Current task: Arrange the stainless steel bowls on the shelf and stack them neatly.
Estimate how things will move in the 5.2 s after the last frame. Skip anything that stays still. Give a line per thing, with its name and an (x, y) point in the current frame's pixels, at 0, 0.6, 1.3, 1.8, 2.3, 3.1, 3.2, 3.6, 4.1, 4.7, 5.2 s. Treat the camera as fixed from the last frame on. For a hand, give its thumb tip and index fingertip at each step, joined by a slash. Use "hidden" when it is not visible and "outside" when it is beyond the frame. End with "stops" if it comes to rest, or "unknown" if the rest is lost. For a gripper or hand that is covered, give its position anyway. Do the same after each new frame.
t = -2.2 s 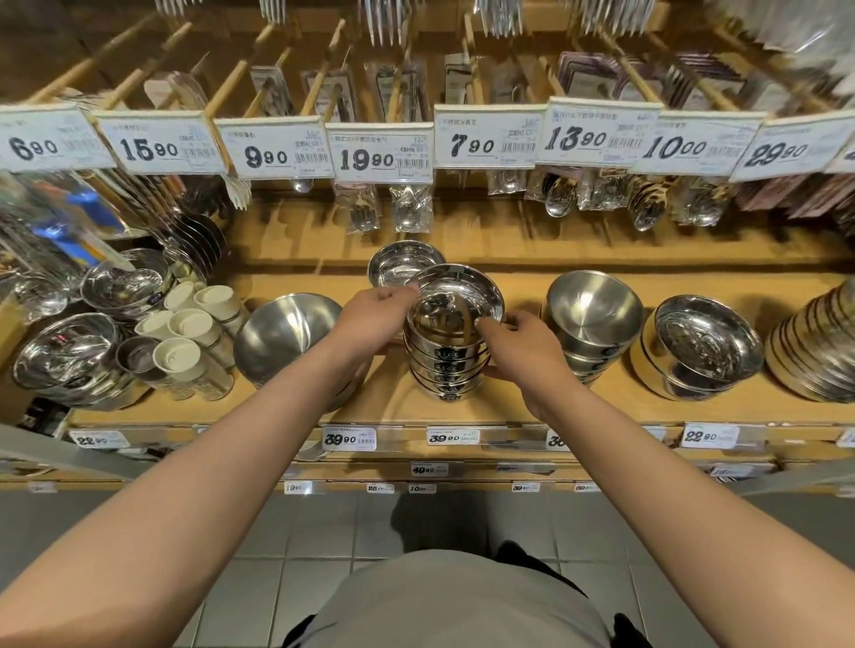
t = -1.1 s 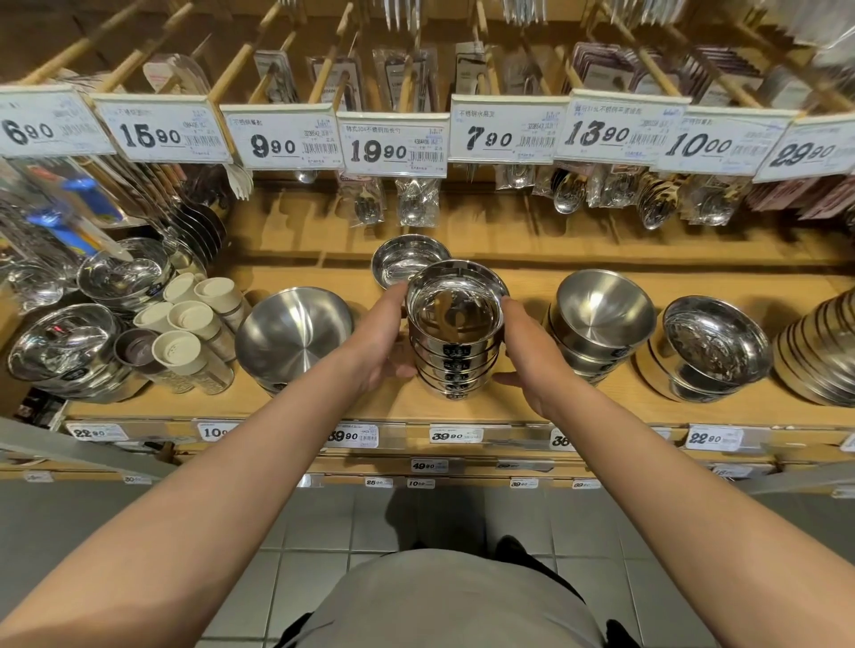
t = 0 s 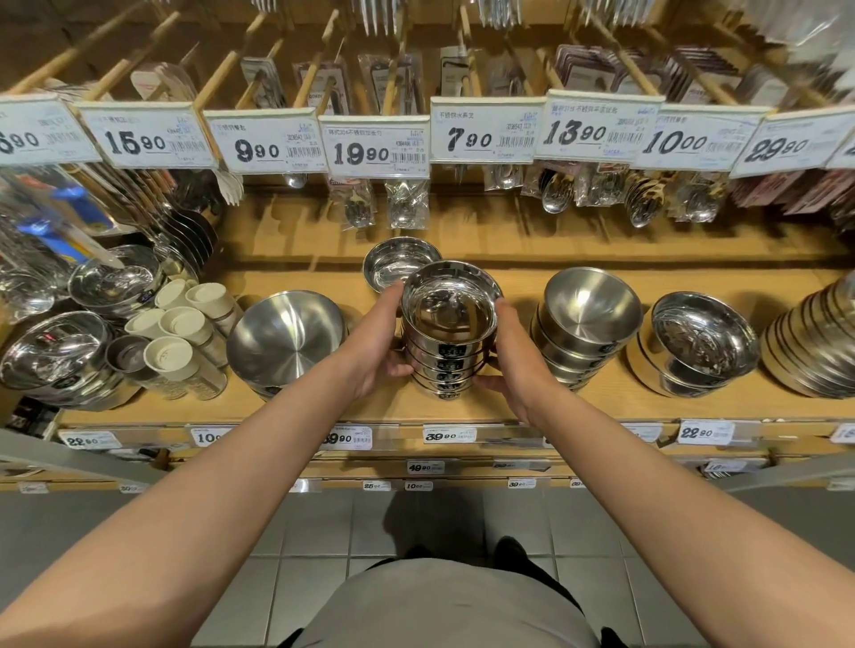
left hand: (400, 277)/(425, 302) (409, 367)/(428, 390) (553, 305)/(579, 313) (556, 299)/(579, 307) (550, 308)/(572, 314) (557, 305)/(563, 309) (556, 306)/(562, 310) (551, 309)/(561, 315) (554, 312)/(560, 331) (372, 297)/(383, 298) (360, 249)/(359, 256)
right hand: (494, 294)/(469, 302) (568, 374)/(548, 377) (647, 306)/(618, 304) (637, 298)/(603, 303) (631, 302)/(614, 286) (629, 307)/(637, 303) (629, 306)/(637, 303) (629, 304)/(620, 293) (649, 293)/(634, 279) (542, 285)/(532, 276) (508, 257)/(496, 247)

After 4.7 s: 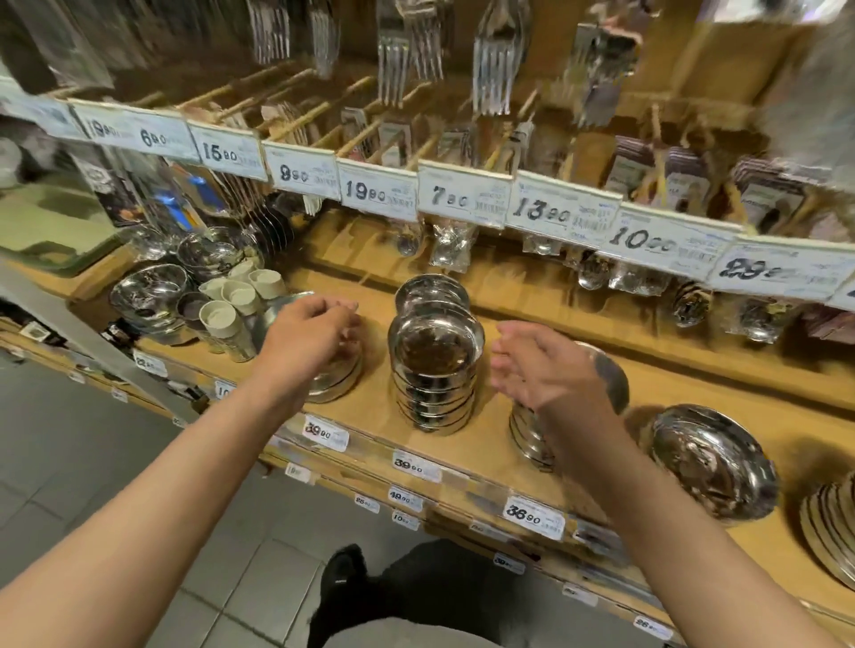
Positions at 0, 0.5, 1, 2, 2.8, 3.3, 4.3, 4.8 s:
single polished steel bowl: (432, 293) (432, 293) (424, 301) (353, 269) (321, 433) (312, 419) (456, 516) (774, 618)
left hand: (350, 308)/(363, 312) (387, 273)/(385, 279) (398, 294)/(400, 298) (312, 243)/(306, 262) (272, 372)/(280, 392) (266, 392)/(264, 387) (413, 485)/(442, 471) (704, 570)/(757, 567)
right hand: (498, 340)/(489, 329) (481, 308)/(473, 296) (486, 334)/(486, 318) (472, 331)/(467, 314) (379, 453)/(372, 436) (361, 438)/(366, 435) (493, 580)/(494, 558) outside

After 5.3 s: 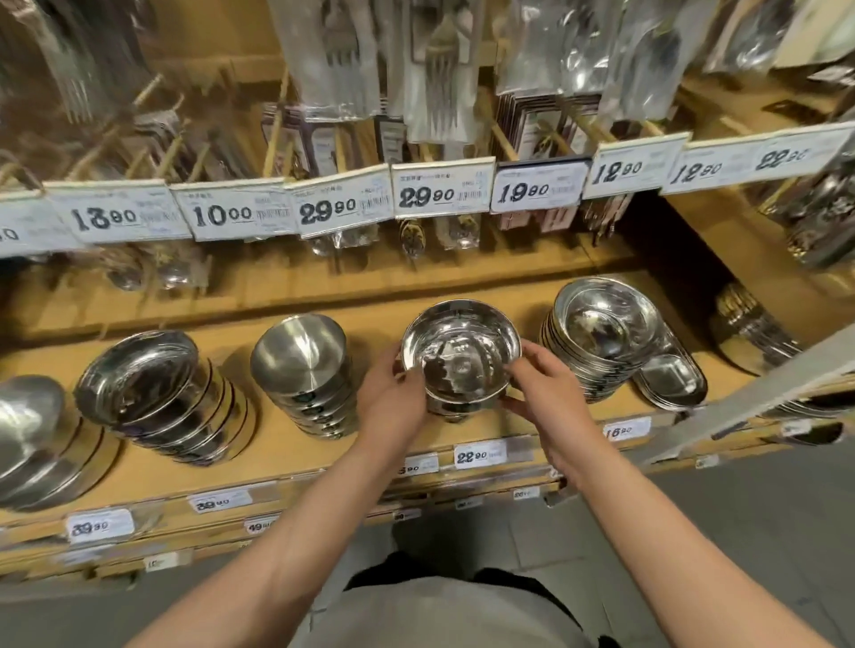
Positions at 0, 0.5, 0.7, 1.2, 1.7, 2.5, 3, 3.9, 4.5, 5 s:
left hand: (421, 357)/(414, 333) (407, 359)/(403, 336) (407, 361)/(403, 339) (403, 362)/(392, 340) (407, 364)/(389, 350) (398, 423)/(406, 414) (395, 438)/(406, 427) (405, 442)/(420, 433) (196, 503)/(202, 497) (169, 474)/(160, 420)
right hand: (504, 362)/(506, 343) (488, 359)/(485, 337) (485, 361)/(480, 339) (487, 360)/(495, 346) (487, 356)/(480, 341) (523, 379)/(512, 368) (518, 383)/(510, 382) (515, 415)/(505, 413) (350, 467)/(338, 468) (208, 462)/(242, 394)

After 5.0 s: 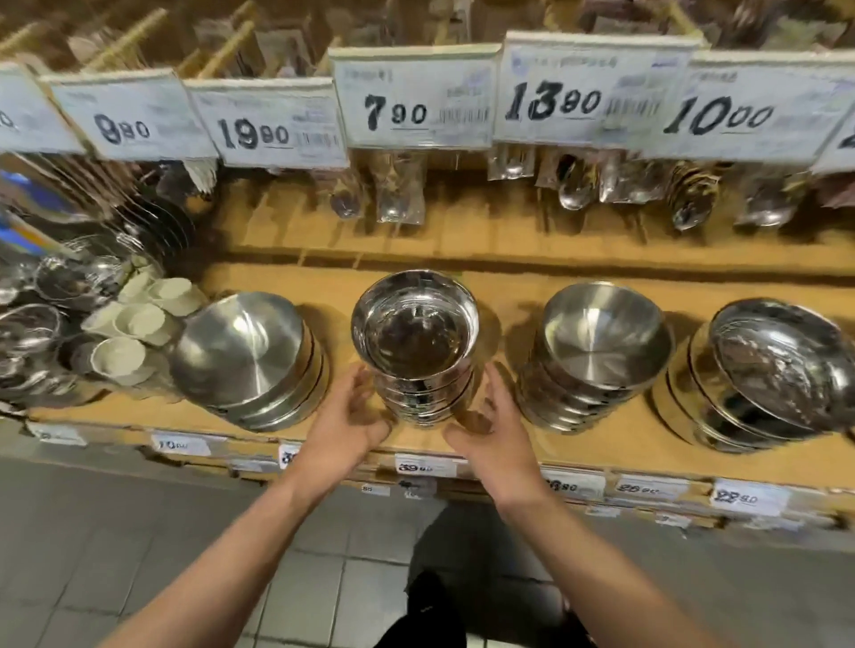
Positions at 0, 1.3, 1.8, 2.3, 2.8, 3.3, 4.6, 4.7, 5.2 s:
stack of wide brushed steel bowls: (248, 359) (248, 359) (248, 359) (266, 314) (260, 305) (254, 303) stops
left hand: (391, 427)/(386, 366) (372, 430)/(376, 392) (182, 405)/(192, 393) (196, 324)/(218, 312) (193, 314)/(217, 302) (187, 316)/(205, 307) (672, 507)/(675, 506) (691, 477)/(694, 471) (717, 359)/(683, 342)
right hand: (437, 426)/(479, 359) (435, 435)/(454, 399) (330, 385)/(334, 364) (294, 319)/(308, 301) (279, 311)/(293, 294) (268, 304)/(286, 287) outside/(840, 567) outside/(850, 538) outside/(836, 379)

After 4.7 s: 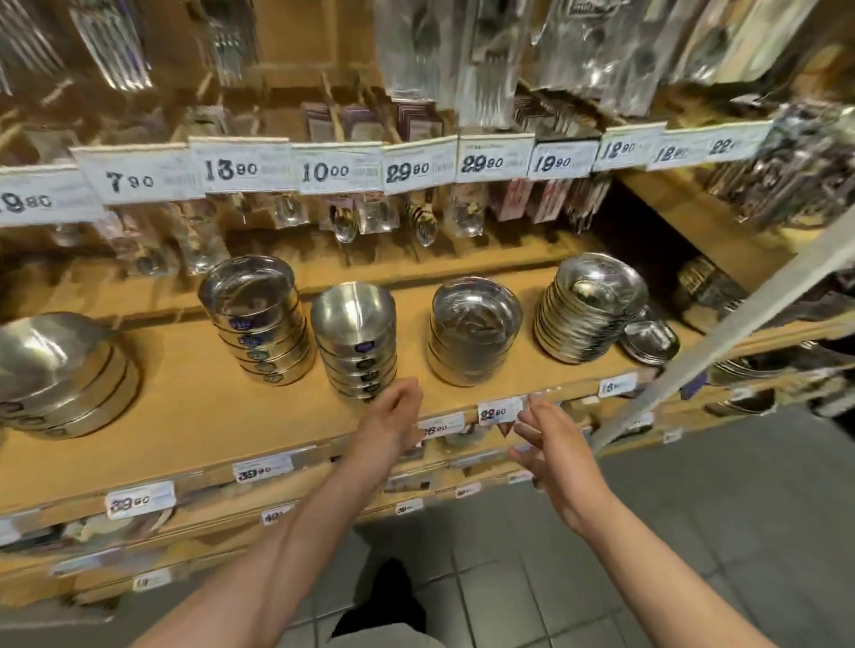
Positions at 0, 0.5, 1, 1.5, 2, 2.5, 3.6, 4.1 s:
single polished steel bowl: (476, 317) (476, 317) (496, 325) (468, 383) (259, 480) (165, 399) (155, 387) (155, 387)
short stack of polished steel bowls: (472, 349) (472, 349) (491, 357) (465, 414) (284, 506) (192, 430) (175, 415) (175, 415)
left hand: (421, 384)/(426, 382) (435, 314)/(430, 314) (456, 328)/(463, 320) (408, 394)/(426, 382) (154, 513)/(211, 486) (74, 416)/(120, 401) (126, 475)/(150, 475) (261, 404)/(277, 406)
right hand: (531, 401)/(523, 397) (533, 316)/(523, 317) (539, 309)/(512, 310) (516, 363)/(497, 359) (325, 460)/(296, 459) (222, 375)/(201, 374) (258, 409)/(244, 410) (422, 408)/(405, 404)

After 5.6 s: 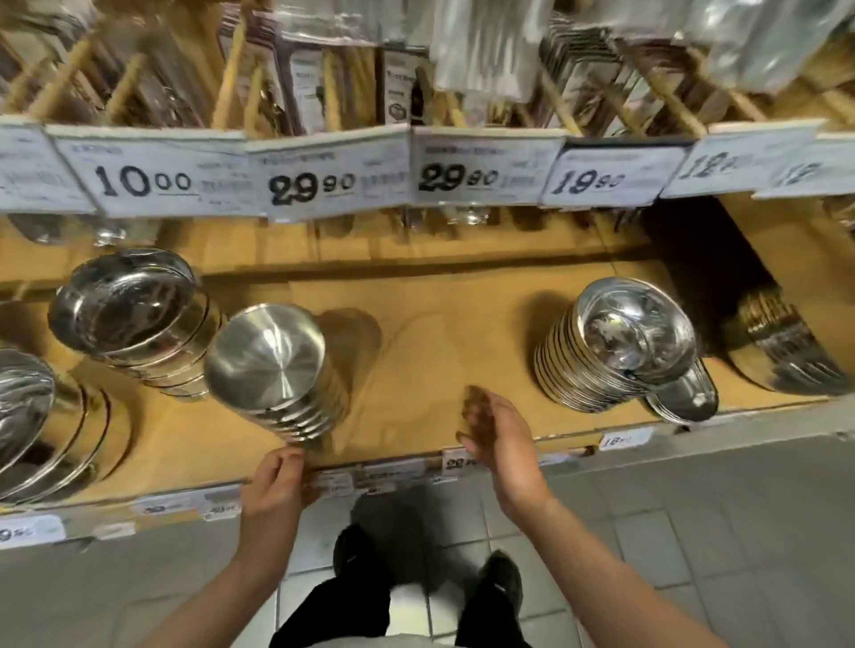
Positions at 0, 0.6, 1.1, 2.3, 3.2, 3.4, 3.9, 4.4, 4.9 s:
stack of small brushed steel bowls: (277, 371) (277, 371) (277, 371) (277, 371) (277, 371) (284, 369) (357, 326) (458, 287) (426, 289)
tall stack of shallow steel dishes: (616, 343) (616, 343) (589, 314) (586, 294) stops
left hand: (300, 454)/(315, 456) (553, 360)/(568, 359) (552, 309)/(584, 318) (510, 371)/(497, 354) (214, 401)/(241, 381) (225, 385)/(255, 366) (307, 339)/(338, 331) (410, 290)/(443, 296) (378, 288)/(402, 287)
right hand: (491, 403)/(472, 393) (679, 373)/(648, 365) (658, 320)/(628, 312) (629, 371)/(620, 364) (338, 354)/(336, 347) (334, 359)/(323, 339) (397, 321)/(374, 321) (500, 281)/(475, 280) (465, 277)/(449, 284)

